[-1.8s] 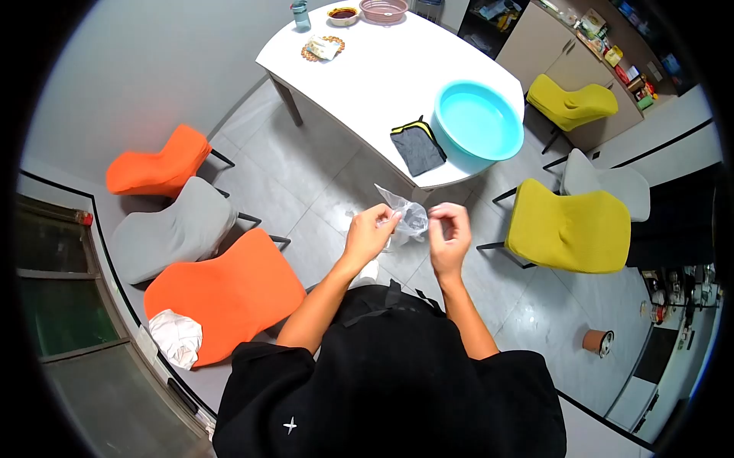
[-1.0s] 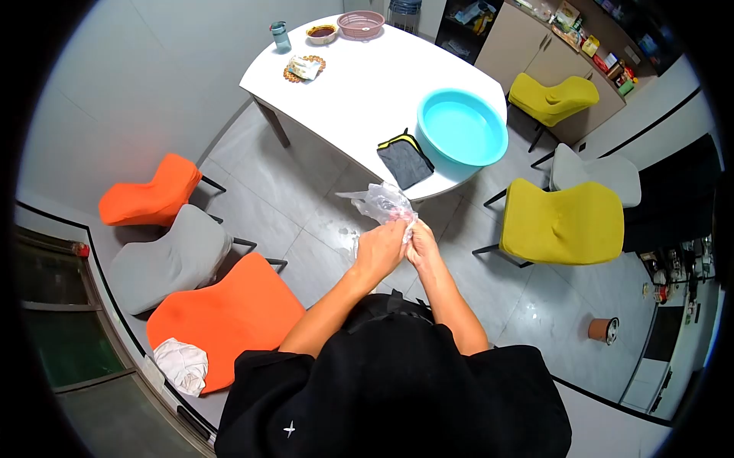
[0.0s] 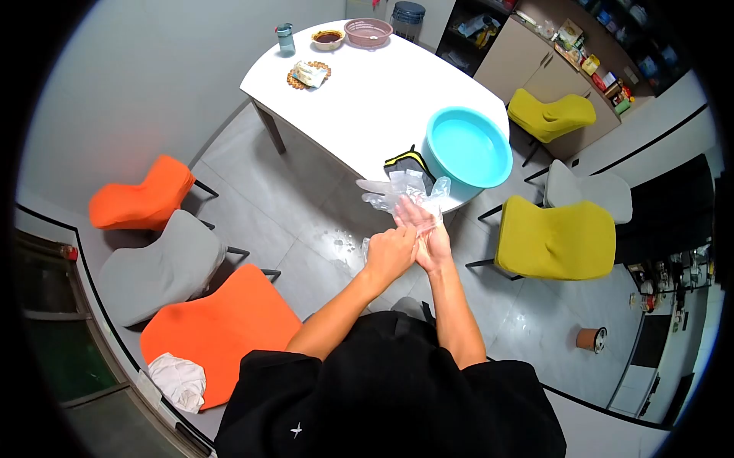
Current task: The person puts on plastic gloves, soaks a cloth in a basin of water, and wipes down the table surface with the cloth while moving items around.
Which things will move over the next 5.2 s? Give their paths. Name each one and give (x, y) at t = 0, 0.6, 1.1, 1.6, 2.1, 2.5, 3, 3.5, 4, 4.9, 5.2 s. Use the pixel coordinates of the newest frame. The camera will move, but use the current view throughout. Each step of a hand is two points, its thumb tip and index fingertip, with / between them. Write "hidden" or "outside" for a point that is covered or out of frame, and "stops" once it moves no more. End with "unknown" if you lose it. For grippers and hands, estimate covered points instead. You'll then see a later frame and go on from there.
clear plastic glove: (409, 196) (445, 206) (474, 207) (464, 213) (455, 224) (470, 230) (480, 219) (487, 211) (472, 216) (459, 227) (454, 232)
clear plastic glove: (366, 247) (395, 247) (410, 247) (419, 249) (432, 238) (424, 242) (424, 252) (434, 228) (412, 241) (418, 249) (414, 249)
left hand: (416, 240)/(409, 239) (451, 252)/(438, 247) (459, 248)/(447, 249) (470, 245)/(465, 236) (463, 243)/(477, 227) (463, 246)/(461, 241) (461, 266)/(452, 264) (483, 232)/(477, 220) (450, 232)/(442, 235) (454, 260)/(448, 261) (447, 265)/(441, 264)
right hand: (433, 206)/(412, 196) (472, 210)/(447, 193) (492, 203)/(474, 187) (485, 207)/(453, 199) (465, 214)/(448, 210) (478, 226)/(469, 214) (503, 210)/(493, 201) (503, 200)/(487, 183) (482, 202)/(486, 194) (470, 210)/(442, 201) (476, 209)/(429, 206)

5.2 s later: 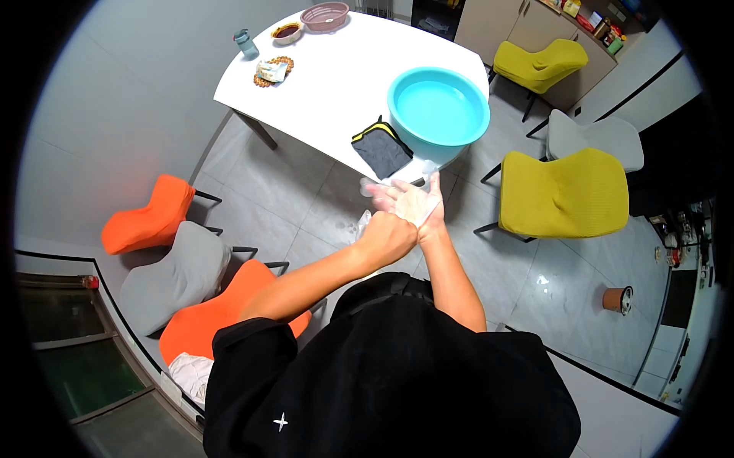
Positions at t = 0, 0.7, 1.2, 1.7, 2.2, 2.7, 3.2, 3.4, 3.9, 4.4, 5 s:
clear plastic glove: (409, 199) (395, 195) (411, 170) (408, 175) (411, 183) (405, 192) (399, 183) (413, 182) (406, 187) (413, 194) (419, 193)
clear plastic glove: (364, 223) (348, 228) (361, 228) (374, 228) (388, 227) (326, 203) (360, 205) (340, 197) (351, 217) (370, 221) (404, 242)
left hand: (403, 236)/(396, 235) (404, 246)/(386, 245) (390, 213)/(385, 212) (386, 204)/(378, 198) (384, 196)/(381, 196) (386, 199)/(375, 199) (403, 212)/(404, 207) (391, 197)/(396, 182) (393, 213)/(390, 215) (403, 237)/(399, 238) (425, 208)/(414, 203)
right hand: (435, 170)/(381, 175) (426, 165)/(374, 163) (380, 169)/(406, 137) (384, 190)/(394, 153) (388, 199)/(395, 166) (381, 203)/(385, 191) (369, 191)/(375, 162) (388, 181)/(391, 172) (394, 171)/(409, 162) (387, 172)/(418, 157) (387, 206)/(396, 195)

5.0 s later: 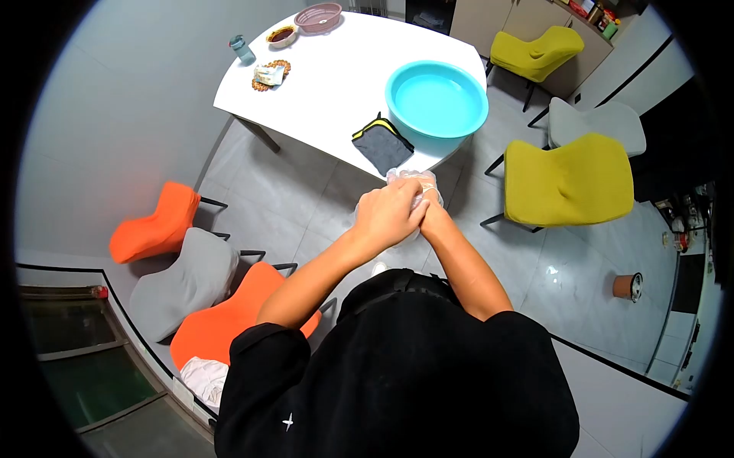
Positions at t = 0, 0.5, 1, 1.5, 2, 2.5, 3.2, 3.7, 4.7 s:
clear plastic glove: (420, 184) (416, 185) (417, 175) (433, 160) (425, 162) (458, 174) (462, 190) (455, 194) (470, 197)
clear plastic glove: (407, 234) (387, 228) (373, 175) (391, 201) (408, 228) (364, 219) (357, 211) (422, 236) (431, 230)
left hand: (426, 199)/(414, 194) (410, 196)/(410, 204) (419, 196)/(423, 189) (427, 187)/(416, 161) (437, 183)/(432, 166) (450, 221)/(435, 191) (426, 192)/(447, 162) (443, 195)/(466, 174) (444, 194)/(467, 156)
right hand: (389, 200)/(399, 189) (420, 166)/(387, 174) (381, 197)/(391, 173) (395, 153)/(414, 119) (373, 150)/(436, 95) (525, 149)/(466, 112) (515, 158)/(450, 113) (471, 158)/(441, 119) (496, 154)/(435, 130)

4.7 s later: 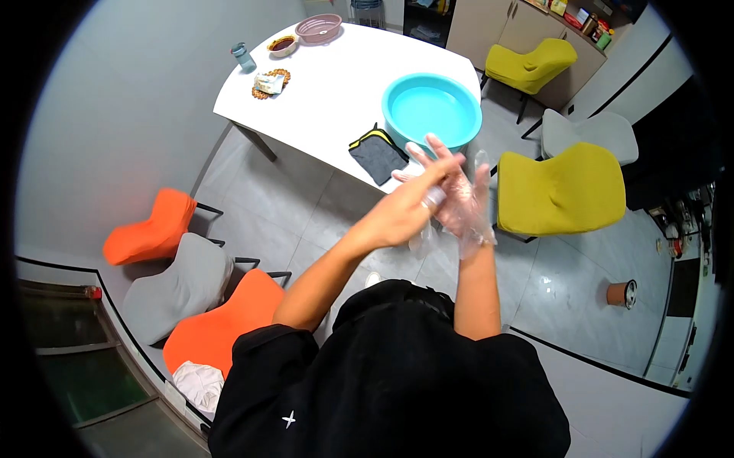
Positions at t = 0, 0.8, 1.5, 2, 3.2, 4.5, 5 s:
clear plastic glove: (462, 200) (464, 197) (449, 212) (426, 220) (422, 227) (406, 238) (401, 235)
clear plastic glove: (424, 231) (403, 196) (378, 168) (393, 197) (391, 203) (374, 200) (368, 195)
left hand: (437, 197)/(459, 161) (398, 195)/(394, 174) (347, 179)/(361, 174) (368, 193)/(379, 202) (384, 222)/(381, 210) (364, 191)/(374, 189) (349, 188)/(376, 184)
right hand: (486, 159)/(429, 137) (441, 164)/(438, 165) (422, 196)/(420, 207) (402, 193)/(396, 198) (392, 220)/(403, 220) (382, 229)/(391, 231) (371, 224)/(382, 213)

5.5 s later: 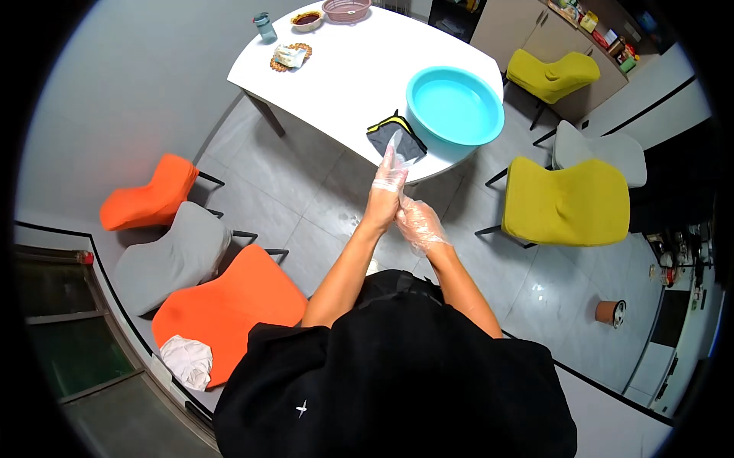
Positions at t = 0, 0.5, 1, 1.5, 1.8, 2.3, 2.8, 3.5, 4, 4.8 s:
clear plastic glove: (421, 224) (431, 210) (434, 207) (440, 201) (423, 214) (428, 188) (419, 198) (400, 204) (409, 198) (601, 372)
clear plastic glove: (391, 168) (376, 155) (385, 162) (386, 155) (395, 153) (387, 139) (397, 137) (381, 133) (367, 135) (383, 131)
left hand: (401, 168)/(390, 144) (403, 179)/(400, 142) (409, 188)/(413, 155) (422, 160)/(389, 127) (428, 161)/(393, 122) (388, 124)/(395, 113) (418, 134)/(388, 102) (399, 113)/(405, 97) (332, 106)/(373, 86) (349, 91)/(407, 88)
right hand: (396, 208)/(396, 206) (399, 190)/(405, 180) (414, 184)/(413, 183) (422, 174)/(426, 159) (400, 191)/(402, 185) (405, 165)/(406, 144) (396, 159)/(384, 160) (367, 184)/(372, 188) (373, 190)/(384, 187) (606, 431)/(588, 426)

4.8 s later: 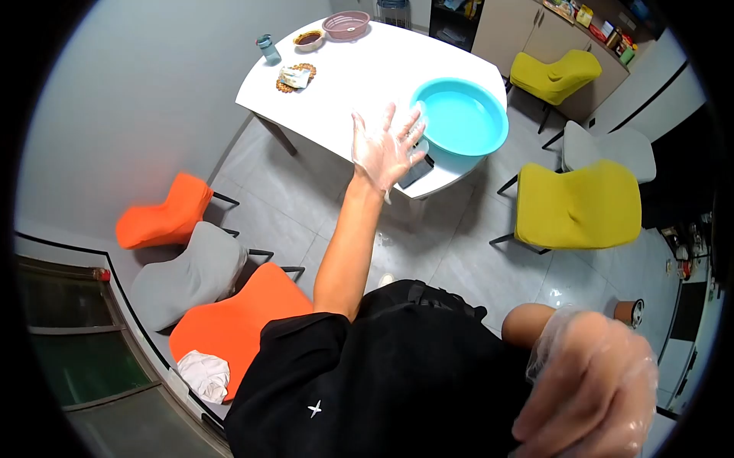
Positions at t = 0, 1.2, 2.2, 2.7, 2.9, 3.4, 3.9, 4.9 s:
clear plastic glove: (594, 384) (465, 225) (456, 221) (459, 223) (456, 228) (455, 214) (450, 212) (431, 219)
clear plastic glove: (384, 150) (403, 182) (408, 183) (415, 179) (404, 176) (404, 175) (404, 176) (376, 162)
left hand: (348, 113)/(405, 105) (429, 194)/(422, 151) (399, 148)/(416, 147) (417, 152)/(407, 140) (410, 149)/(390, 137) (415, 148)/(384, 139) (424, 147)/(385, 139) (332, 137)/(361, 112)
right hand: (598, 445)/(579, 439) (436, 203)/(437, 198) (426, 206)/(426, 189) (416, 213)/(424, 193) (423, 210)/(426, 185) (426, 190)/(429, 178) (428, 190)/(432, 190) (400, 199)/(407, 175)

